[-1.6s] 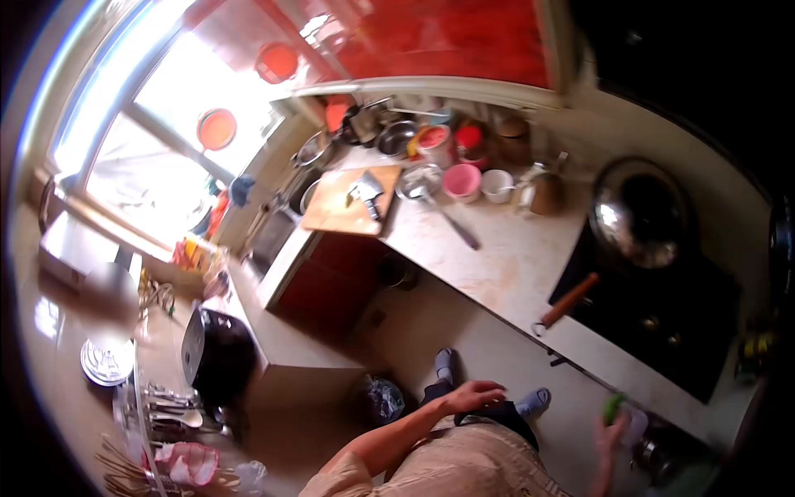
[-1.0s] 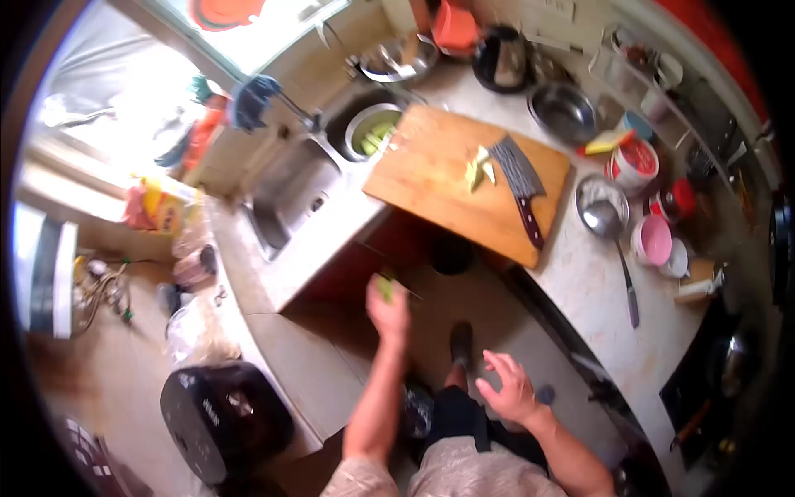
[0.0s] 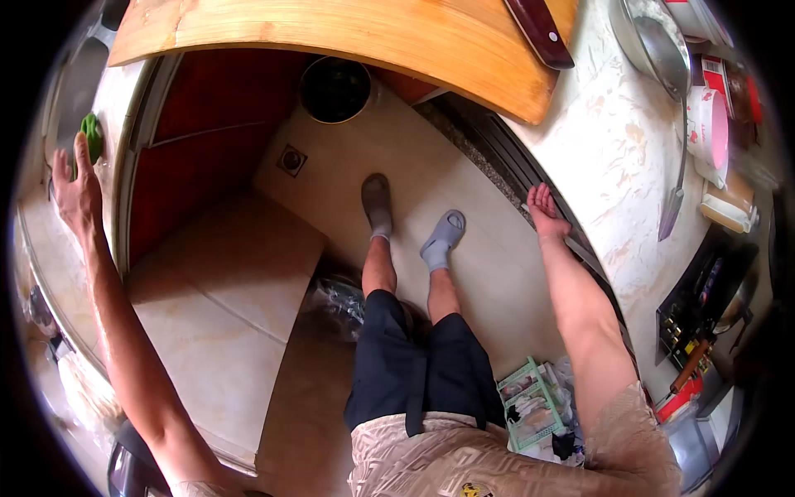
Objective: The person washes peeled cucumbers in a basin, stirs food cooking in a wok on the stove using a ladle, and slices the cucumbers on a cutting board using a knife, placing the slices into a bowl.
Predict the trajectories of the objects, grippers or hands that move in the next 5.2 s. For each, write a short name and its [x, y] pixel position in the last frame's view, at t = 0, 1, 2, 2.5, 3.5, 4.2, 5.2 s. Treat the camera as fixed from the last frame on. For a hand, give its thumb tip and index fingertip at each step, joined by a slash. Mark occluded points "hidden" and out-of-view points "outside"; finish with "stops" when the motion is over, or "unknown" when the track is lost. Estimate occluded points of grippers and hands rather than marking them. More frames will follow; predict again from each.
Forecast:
bunch of green peppers: [91, 137] [86, 153] stops
black dish-rack drawer: [515, 174] [484, 227] [484, 227] [486, 228] [523, 162] [493, 160] hidden
white square bowl with pink flowers: hidden [534, 210] [525, 230] [540, 247] [541, 350] [518, 366] hidden
left hand: [79, 138]/[56, 151] [442, 273]/[441, 265] [498, 273]/[494, 275] [488, 257]/[474, 230] [496, 136]/[506, 138] [429, 191]/[427, 191] unknown
right hand: [565, 206]/[550, 188] [515, 286]/[501, 292] [548, 232]/[541, 234] [565, 279]/[559, 264] [558, 360]/[556, 340] [559, 376]/[550, 344] unknown

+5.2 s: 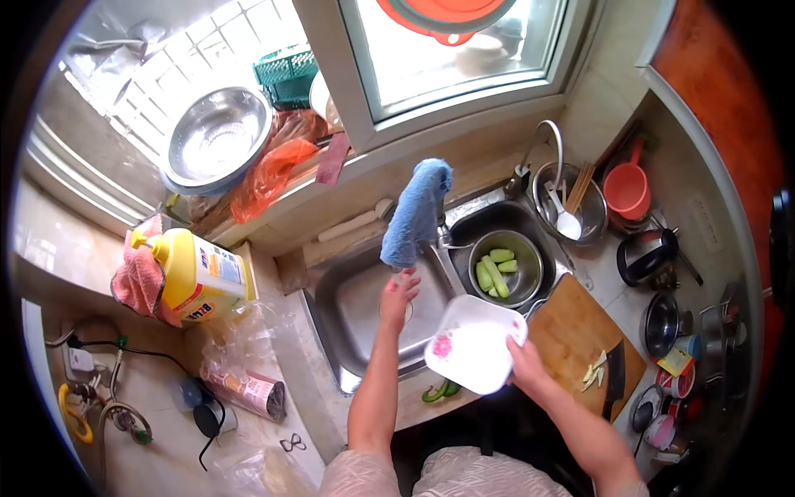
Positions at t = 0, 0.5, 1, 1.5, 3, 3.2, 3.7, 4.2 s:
white square bowl with pink flowers: [476, 344] [378, 291] [392, 304] [402, 330] [580, 321] [595, 307] stops
cleaver with dark red handle: [614, 379] [614, 379] [614, 379] [614, 379] [614, 379] [612, 380] [609, 396] [588, 403]
left hand: [412, 276]/[412, 264] [377, 290]/[359, 270] [414, 297]/[402, 274] [362, 335]/[363, 326] [550, 315]/[546, 323] [570, 303]/[565, 306] [604, 368]/[606, 352] [607, 376]/[613, 358]
right hand: [506, 339]/[496, 344] [398, 283]/[400, 289] [413, 286]/[415, 283] [428, 329]/[423, 331] [608, 354]/[607, 355] [604, 404]/[616, 400] [614, 423]/[605, 430] [596, 425]/[582, 435]

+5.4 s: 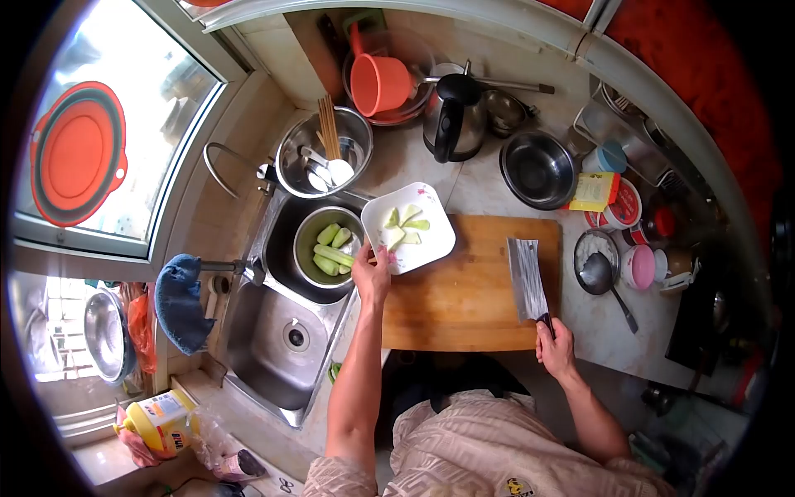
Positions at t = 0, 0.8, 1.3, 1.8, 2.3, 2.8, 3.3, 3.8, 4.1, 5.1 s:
white square bowl with pink flowers: [407, 227] [427, 224] stops
cleaver with dark red handle: [528, 283] [522, 289] [511, 288] [513, 289] [515, 306] [448, 316] [456, 327] [453, 328] [447, 319] [450, 330]
short peeled cucumber piece: [340, 237] [340, 237] [340, 237] [347, 233] [424, 307] [421, 318] stops
left hand: [382, 247]/[378, 242] [367, 306]/[347, 288] [324, 269]/[325, 265] [344, 239]/[341, 234] [411, 318]/[419, 294] [427, 329]/[431, 315] [427, 332]/[428, 321] stops
right hand: [539, 322]/[540, 336] [535, 328]/[542, 318] [516, 332]/[527, 329] [514, 331]/[526, 329] [519, 340]/[528, 331] [479, 343]/[480, 326] [489, 352]/[489, 336] [489, 346]/[488, 332] [482, 339]/[480, 326] [485, 349]/[484, 335]

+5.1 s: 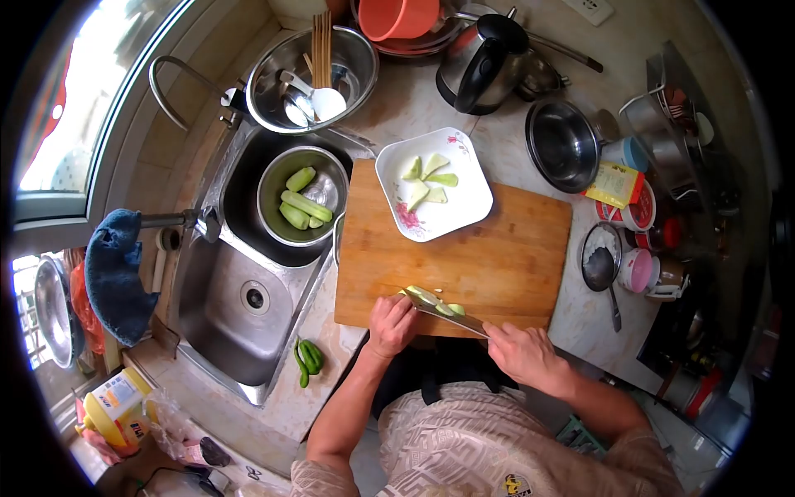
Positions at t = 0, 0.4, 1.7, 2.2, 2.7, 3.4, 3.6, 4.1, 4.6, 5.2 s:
cleaver with dark red handle: [450, 317] [441, 297] [439, 304] [437, 301] [428, 304] [437, 316] [438, 319] [440, 304] [455, 283] [501, 226]
short peeled cucumber piece: [414, 298] [414, 295] [409, 298] [406, 297] [402, 298] [402, 305] [402, 305] [405, 294] [432, 302] [433, 295]
left hand: [414, 312]/[420, 302] [412, 310]/[417, 303] [409, 317]/[412, 303] [406, 315]/[409, 306] [403, 315]/[407, 306] [402, 319]/[404, 307] [401, 319]/[403, 308] [400, 313]/[402, 300] [455, 317]/[441, 279] [444, 174]/[441, 146]
right hand: [491, 345]/[490, 329] [479, 326]/[477, 312] [477, 330]/[475, 317] [473, 326]/[471, 312] [467, 328]/[466, 315] [475, 336]/[475, 326] [477, 339]/[477, 328] [471, 333]/[470, 318] [487, 328]/[490, 295] [532, 270]/[537, 238]

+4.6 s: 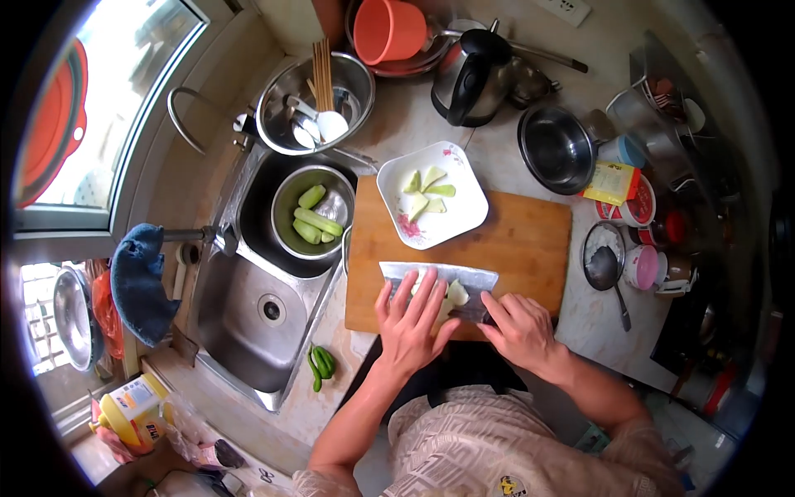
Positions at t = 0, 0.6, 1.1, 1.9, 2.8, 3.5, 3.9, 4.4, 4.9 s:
cleaver with dark red handle: [452, 286] [491, 229] [496, 233] [468, 324] [507, 275] [492, 251] [485, 293] [479, 295] [454, 294]
short peeled cucumber piece: [429, 302] [430, 296] [430, 296] [437, 302] [423, 187] stops
short peeled cucumber piece: [312, 196] [312, 196] [312, 196] [312, 196] [312, 196] [312, 196] [312, 196] [339, 220] [288, 231]
left hand: [452, 316]/[436, 280] [437, 185]/[432, 159] [426, 197]/[433, 188] [440, 305]/[434, 281] [398, 204]/[397, 190] [331, 200]/[328, 193] [326, 218]/[326, 209] [340, 218]/[347, 211] [285, 235]/[294, 221]
right hand: [485, 327]/[485, 296] [523, 270]/[525, 238] [533, 276]/[538, 245] [483, 352]/[483, 365] [514, 317]/[508, 331] [508, 298]/[510, 315] [504, 340]/[511, 355] [495, 341]/[498, 354] [474, 339]/[480, 353]

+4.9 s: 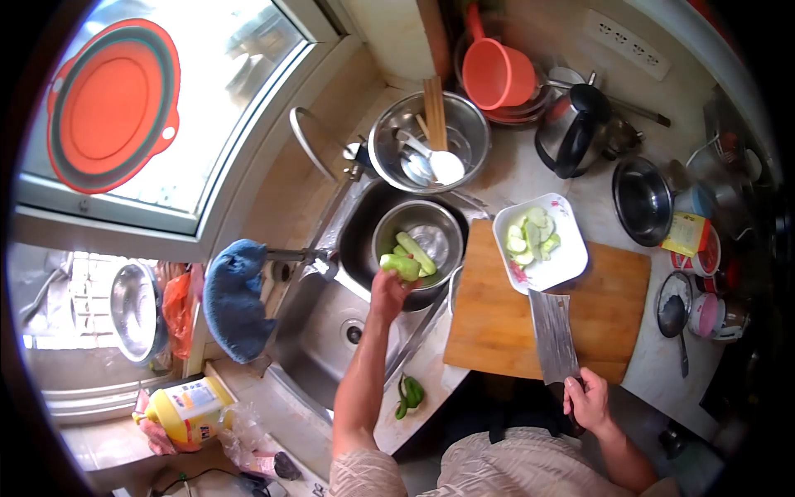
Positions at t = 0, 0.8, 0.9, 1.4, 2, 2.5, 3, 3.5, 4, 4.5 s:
cleaver with dark red handle: [554, 338] [547, 346] [551, 349] [541, 347] [543, 350] [537, 343] [531, 348] [540, 359] [532, 350] [520, 341]
short peeled cucumber piece: [400, 266] [502, 347] [526, 339] [519, 330] [529, 328] [532, 328] [527, 328] [526, 332] [522, 331] [516, 328]
left hand: [393, 268]/[401, 254] [499, 352]/[491, 331] [512, 350]/[514, 326] [509, 353]/[519, 341] [511, 350]/[520, 338] [510, 348]/[519, 338] [508, 347]/[515, 339] [503, 347]/[508, 341] stops
right hand: [568, 379]/[570, 392] [565, 380]/[574, 383] [568, 382]/[576, 379] [572, 379]/[576, 367] [570, 381]/[576, 372] [562, 372]/[569, 369] [560, 379]/[566, 374] [567, 389]/[573, 384] [560, 378]/[568, 374] [549, 370]/[556, 367]

